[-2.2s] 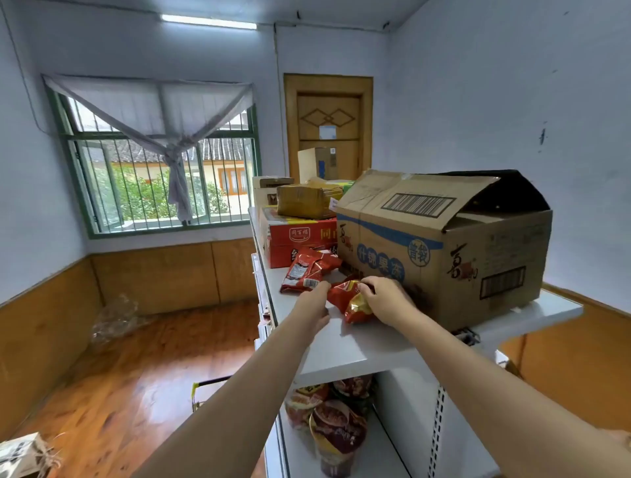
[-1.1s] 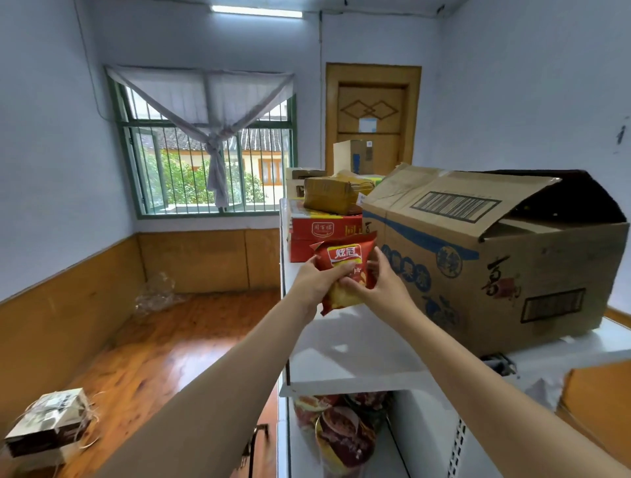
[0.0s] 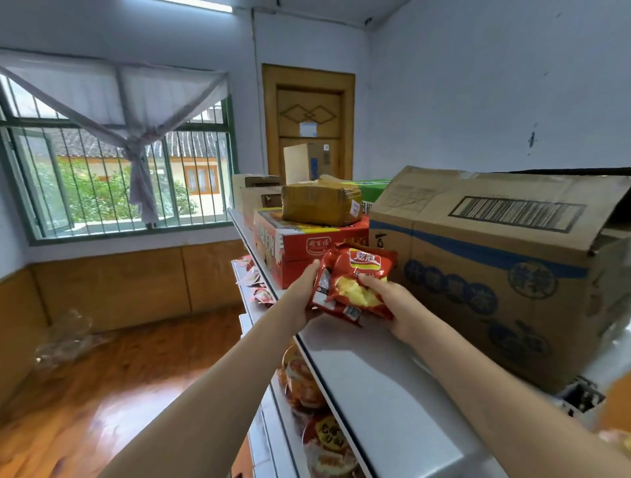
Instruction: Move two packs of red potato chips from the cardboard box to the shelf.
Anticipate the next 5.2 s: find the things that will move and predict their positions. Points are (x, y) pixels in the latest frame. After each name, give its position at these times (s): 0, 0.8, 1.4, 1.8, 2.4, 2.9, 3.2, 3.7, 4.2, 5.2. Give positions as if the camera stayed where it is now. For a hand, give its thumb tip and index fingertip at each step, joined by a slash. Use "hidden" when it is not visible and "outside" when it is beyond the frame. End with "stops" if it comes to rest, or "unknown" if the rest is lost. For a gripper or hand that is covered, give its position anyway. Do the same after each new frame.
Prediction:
red potato chip bag: (361, 279) (385, 257) (389, 283) (484, 304) hidden hidden hidden hidden hidden hidden
red potato chip bag: (328, 290) (334, 274) (344, 271) (424, 285) hidden hidden hidden hidden hidden hidden
left hand: (322, 264)/(336, 279) (340, 270)/(330, 271) (380, 277)/(363, 264) (477, 304)/(433, 265) unknown
right hand: (351, 276)/(359, 282) (384, 254)/(376, 258) (388, 275)/(406, 262) (507, 283)/(491, 285) unknown

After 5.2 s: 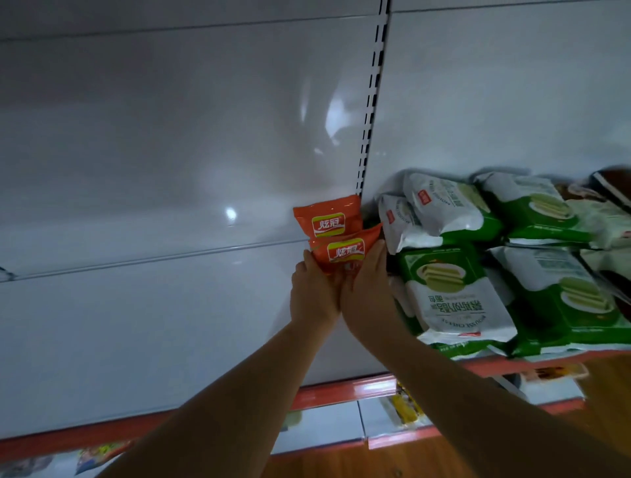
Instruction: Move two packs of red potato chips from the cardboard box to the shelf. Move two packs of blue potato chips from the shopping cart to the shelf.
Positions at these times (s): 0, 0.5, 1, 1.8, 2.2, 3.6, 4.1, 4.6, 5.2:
red potato chip bag: (340, 269) (338, 256) stops
red potato chip bag: (317, 234) (327, 220) stops

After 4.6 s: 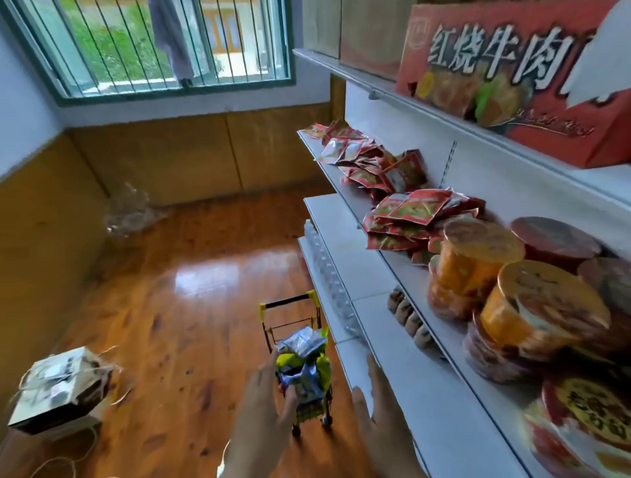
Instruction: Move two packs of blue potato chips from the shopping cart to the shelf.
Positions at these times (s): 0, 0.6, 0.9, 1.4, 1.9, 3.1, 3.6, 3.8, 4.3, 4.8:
blue Lay's chip bag: (304, 380) (304, 380) (303, 383) (303, 386) (303, 336) (308, 330) (400, 410) outside hidden hidden
blue Lay's chip bag: (303, 343) (303, 343) (303, 343) (303, 343) (308, 353) (292, 351) hidden hidden hidden hidden
left hand: (299, 385)/(279, 344) (282, 354)/(279, 332) (290, 374)/(290, 355) (293, 378)/(294, 362) (299, 332)/(297, 339) (301, 307)/(300, 327) (394, 401)/(386, 394) outside unknown
right hand: (353, 384)/(368, 350) (303, 363)/(314, 344) (303, 378)/(313, 370) (314, 374)/(308, 370) (304, 319)/(310, 322) (302, 321)/(305, 326) (391, 420)/(411, 427) outside unknown

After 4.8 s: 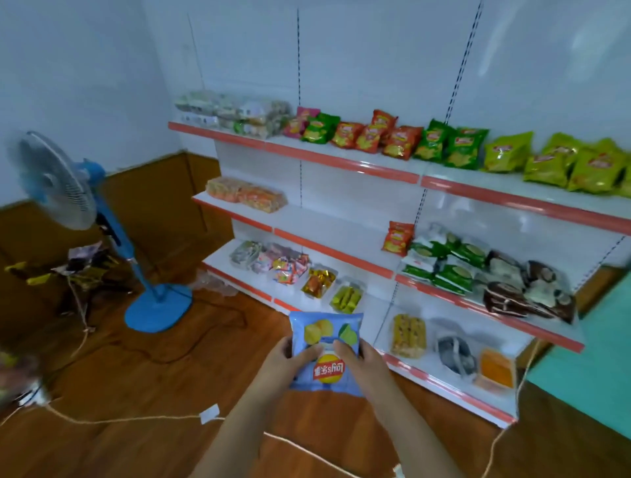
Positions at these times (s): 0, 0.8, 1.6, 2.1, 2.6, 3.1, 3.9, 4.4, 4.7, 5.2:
blue Lay's chip bag: (326, 352) (360, 225) (367, 234) (380, 227) (362, 241) (361, 240) (356, 236) (358, 233) (354, 233) (379, 234)
blue Lay's chip bag: hidden hidden (354, 225) (359, 230) (345, 241) (347, 236) (348, 232) (346, 225) (344, 225) (377, 220)
left hand: (325, 350)/(317, 342) (358, 214)/(355, 223) (357, 231)/(356, 235) (350, 231)/(353, 226) (337, 239)/(343, 234) (341, 236)/(340, 236) (351, 243)/(346, 240) (347, 229)/(338, 232) (351, 233)/(350, 233) (373, 237)/(377, 229)
right hand: (332, 345)/(331, 341) (366, 225)/(367, 225) (369, 233)/(371, 237) (385, 231)/(383, 229) (364, 240)/(364, 246) (365, 240)/(365, 243) (356, 231)/(363, 230) (366, 231)/(365, 235) (358, 232)/(361, 235) (379, 234)/(384, 231)

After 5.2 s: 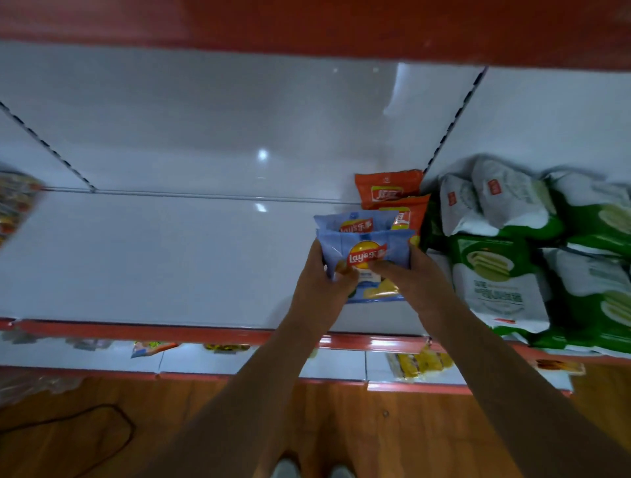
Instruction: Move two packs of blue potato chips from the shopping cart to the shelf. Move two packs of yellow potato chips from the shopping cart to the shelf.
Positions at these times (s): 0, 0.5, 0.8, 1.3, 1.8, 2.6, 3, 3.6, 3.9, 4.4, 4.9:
blue Lay's chip bag: (367, 264) (405, 299) (396, 296) (415, 309) (415, 309) hidden hidden hidden hidden hidden hidden
blue Lay's chip bag: (353, 223) (406, 258) (403, 258) (423, 263) (423, 263) hidden hidden hidden hidden hidden hidden
left hand: (346, 269)/(355, 248) (394, 284)/(393, 279) (389, 296)/(375, 266) (393, 293)/(353, 255) outside unknown
right hand: (366, 261)/(373, 238) (402, 274)/(431, 254) (394, 295)/(428, 259) (407, 291)/(454, 243) unknown

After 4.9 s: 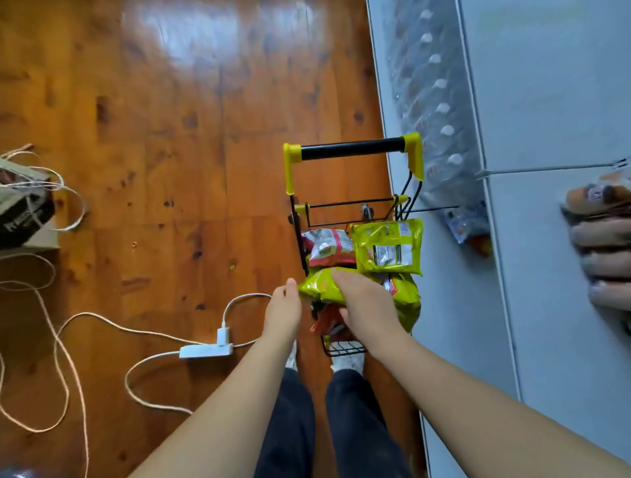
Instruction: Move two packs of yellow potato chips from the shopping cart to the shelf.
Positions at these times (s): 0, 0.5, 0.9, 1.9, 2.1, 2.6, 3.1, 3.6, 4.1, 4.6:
yellow potato chip bag: (323, 285) (306, 300) (321, 274) (289, 268) (290, 269) (282, 265) (339, 273) hidden hidden hidden
yellow potato chip bag: (387, 246) (387, 246) (383, 241) (336, 256) (327, 260) (312, 265) (366, 281) outside hidden hidden
left hand: (288, 276)/(294, 290) (290, 248)/(304, 284) (318, 272)/(316, 279) (308, 263)/(306, 248) (295, 232)/(313, 247) (317, 255)/(311, 248) (400, 278)/(383, 251) unknown
right hand: (343, 309)/(334, 267) (355, 293)/(311, 277) (372, 281)/(370, 224) (347, 241)/(343, 237) (338, 243)/(337, 238) (359, 234)/(348, 241) (389, 259)/(383, 254) unknown

